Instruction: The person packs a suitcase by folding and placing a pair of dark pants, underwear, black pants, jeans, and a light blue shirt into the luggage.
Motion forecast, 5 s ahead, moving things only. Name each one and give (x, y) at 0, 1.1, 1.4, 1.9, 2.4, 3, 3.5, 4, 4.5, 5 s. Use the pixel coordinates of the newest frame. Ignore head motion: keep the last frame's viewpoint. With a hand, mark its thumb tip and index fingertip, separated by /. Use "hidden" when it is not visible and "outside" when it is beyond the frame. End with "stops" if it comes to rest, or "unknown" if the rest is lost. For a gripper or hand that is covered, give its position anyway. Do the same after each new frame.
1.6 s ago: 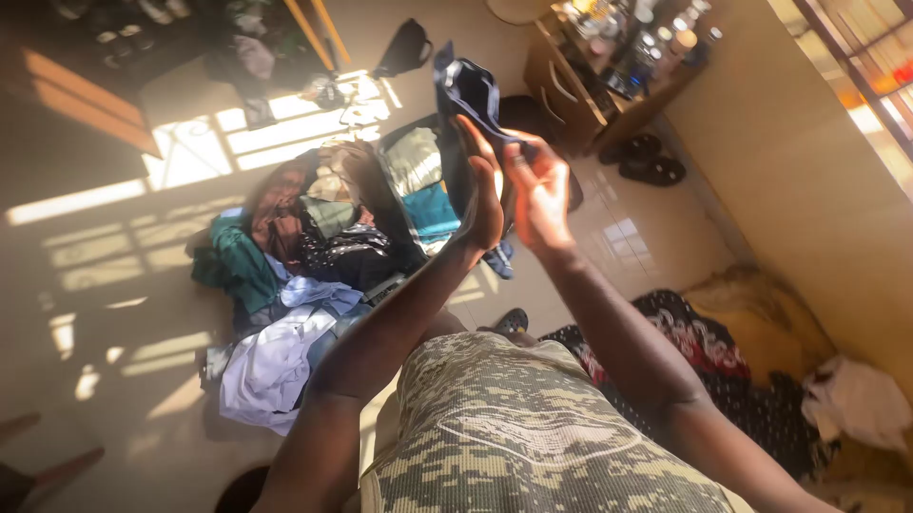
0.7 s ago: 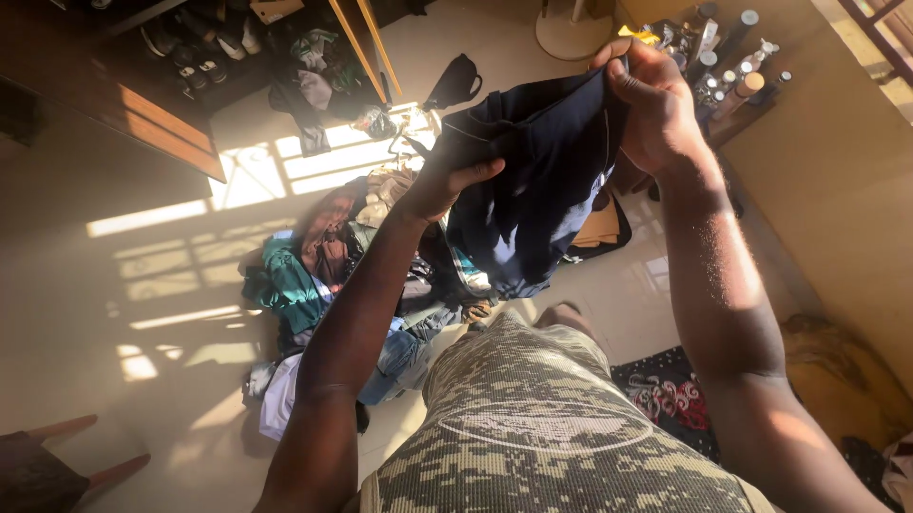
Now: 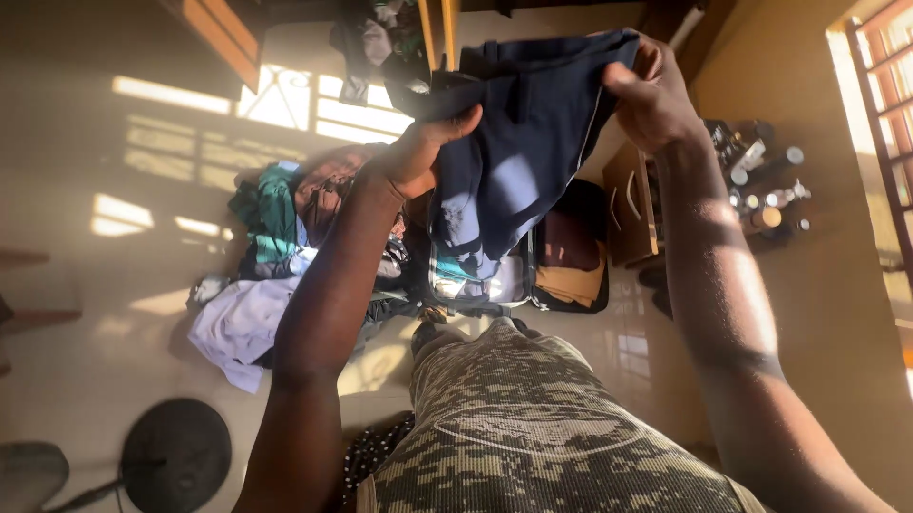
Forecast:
navy pants with white stripe: (521, 143) (510, 224) (524, 225) (501, 204) (480, 199) (466, 187) (449, 193) (451, 168) (503, 188) (462, 206)
left hand: (474, 113)/(487, 98) (431, 166)/(480, 166) (484, 201)/(491, 198) (434, 163)/(447, 166) (420, 164)/(397, 141) (408, 151)/(409, 127) (400, 146)/(387, 138) (380, 124)/(380, 89) (451, 174)/(469, 162) (371, 149)/(415, 160)
right hand: (610, 75)/(591, 54) (561, 194)/(556, 188) (576, 195)/(574, 186) (558, 156)/(556, 155) (524, 143)/(525, 134) (527, 126)/(544, 92) (496, 146)/(496, 128) (494, 94)/(506, 105) (572, 43)/(550, 61) (565, 159)/(503, 164)

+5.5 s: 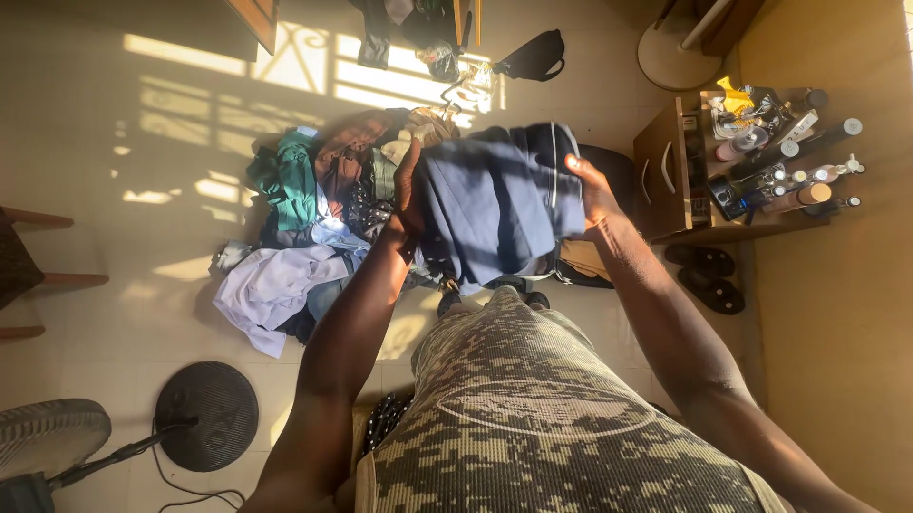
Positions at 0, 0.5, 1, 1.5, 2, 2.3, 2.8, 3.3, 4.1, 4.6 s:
navy pants with white stripe: (499, 200) (490, 182) (510, 193) (523, 186) (519, 186) (509, 196) (551, 201) (541, 187) (522, 180) (532, 186)
left hand: (418, 138)/(461, 152) (430, 171)/(429, 171) (451, 162)/(464, 161) (458, 150)/(474, 143) (459, 157)/(458, 164) (485, 162)/(466, 158) (482, 136)/(495, 128) (446, 129)/(470, 138) (453, 132)/(467, 132) (464, 131)/(484, 135)
right hand: (568, 162)/(551, 160) (561, 133)/(582, 111) (552, 144)/(557, 155) (604, 116)/(600, 119) (639, 119)/(584, 122) (548, 158)/(553, 160) (586, 133)/(577, 122) (601, 109)/(592, 110) (611, 152)/(587, 147) (603, 146)/(593, 135)

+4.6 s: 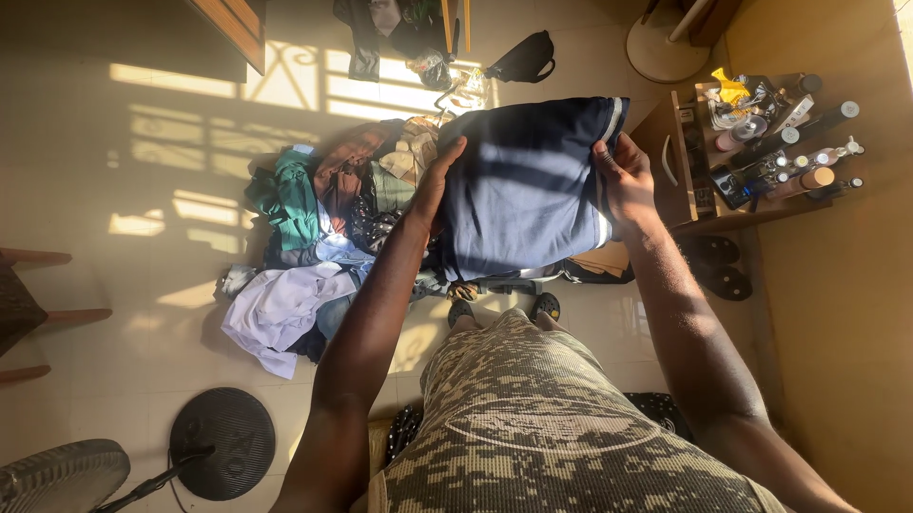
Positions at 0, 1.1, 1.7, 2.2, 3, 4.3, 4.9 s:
navy pants with white stripe: (528, 188) (563, 173) (598, 188) (582, 207) (553, 204) (542, 208) (533, 226)
left hand: (455, 138)/(477, 138) (525, 152)/(529, 164) (572, 192)/(565, 201) (556, 215)/(547, 204) (531, 220)/(519, 203) (532, 208)/(544, 191) (548, 201)/(540, 181)
right hand: (598, 143)/(588, 133) (590, 164)/(599, 158) (625, 171)/(626, 174) (607, 205)/(608, 202) (571, 210)/(576, 207) (552, 221)/(552, 191) (561, 200)/(573, 178)

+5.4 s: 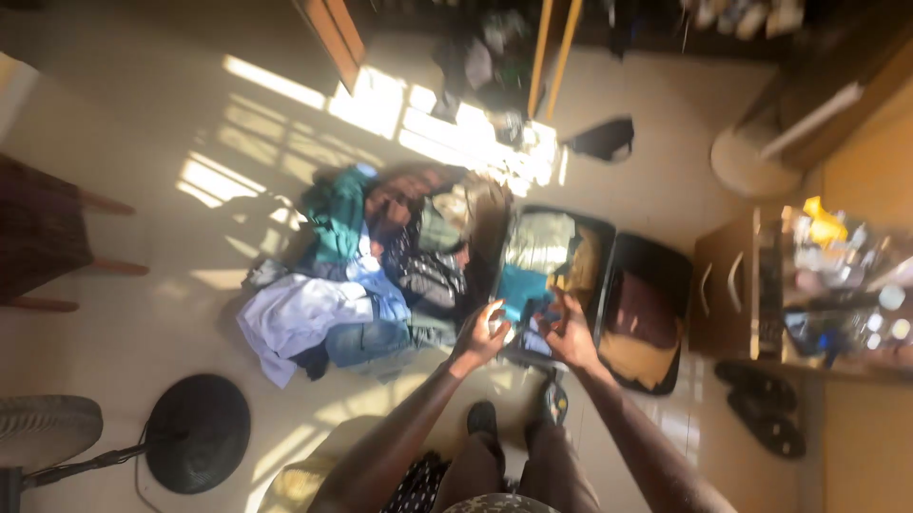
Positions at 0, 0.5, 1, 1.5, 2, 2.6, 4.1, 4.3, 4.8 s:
black and grey underwear with lettered waistband: (428, 292) (428, 292) (428, 292) (428, 292) (428, 292) (428, 292) (439, 281) (440, 275) (409, 237)
left hand: (506, 325)/(500, 302) (439, 362)/(415, 335) (319, 355)/(299, 338) (175, 356)/(157, 344) (165, 351)/(138, 333) (223, 267)/(234, 262) (417, 286)/(418, 282) (416, 294)/(417, 295) (364, 255)/(389, 267)
right hand: (535, 320)/(551, 286) (448, 366)/(448, 314) (326, 344)/(321, 299) (188, 355)/(191, 310) (157, 354)/(155, 307) (294, 242)/(303, 231) (435, 281)/(444, 268) (437, 278)/(437, 277) (399, 214)/(396, 205)

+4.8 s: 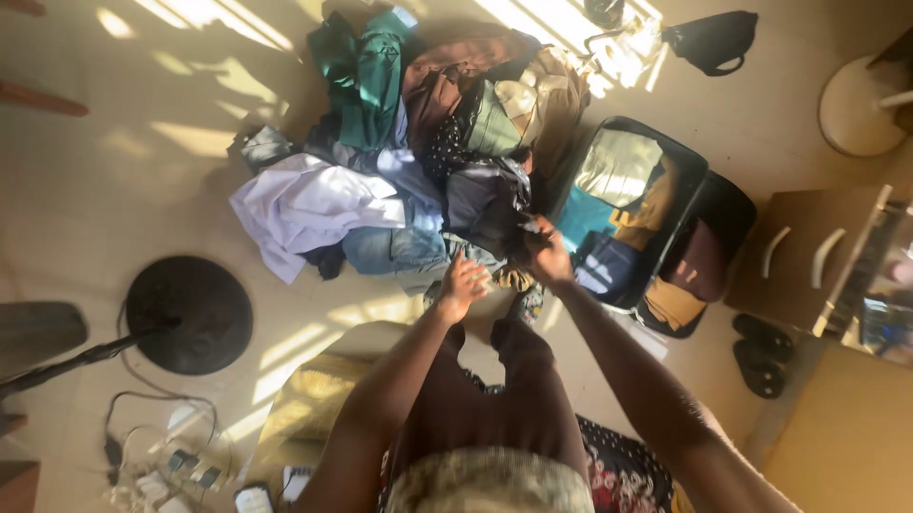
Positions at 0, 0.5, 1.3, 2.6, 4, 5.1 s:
black and grey underwear with lettered waistband: (488, 204) (513, 318) (500, 360) outside outside (462, 456)
left hand: (458, 252)/(476, 259) (510, 264)/(513, 277) (473, 478)/(485, 462) outside (455, 483)/(487, 426) (391, 437)/(391, 402)
right hand: (524, 233)/(520, 217) (548, 401)/(536, 386) (534, 410)/(535, 367) (595, 467)/(601, 439) outside (600, 499)/(580, 455)

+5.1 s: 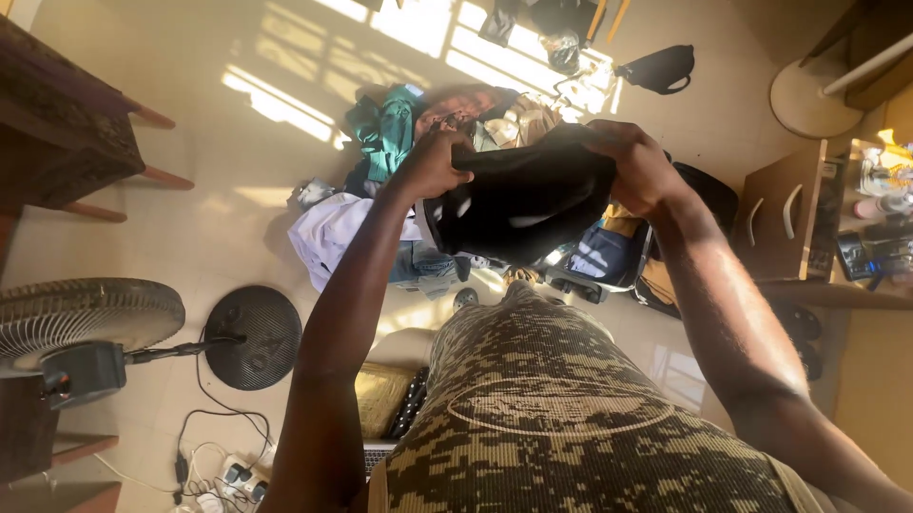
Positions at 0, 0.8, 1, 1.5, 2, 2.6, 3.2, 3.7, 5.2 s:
black and grey underwear with lettered waistband: (516, 197) (603, 151) (581, 144) (531, 160) (533, 185) (538, 203) (558, 166) (541, 172) (535, 170)
left hand: (471, 180)/(470, 156) (479, 129)/(475, 109) (466, 99)/(460, 76) (408, 90)/(423, 79) (405, 148)/(426, 133) (420, 171)/(416, 144) (428, 113)/(428, 98) (455, 135)/(451, 117) (498, 132)/(503, 114)
right hand: (600, 156)/(582, 132) (727, 108)/(750, 70) (748, 101)/(781, 43) (702, 141)/(711, 133) (699, 152)/(694, 155) (693, 181)/(677, 171) (712, 152)/(728, 149) (664, 142)/(683, 128) (590, 135)/(601, 111)

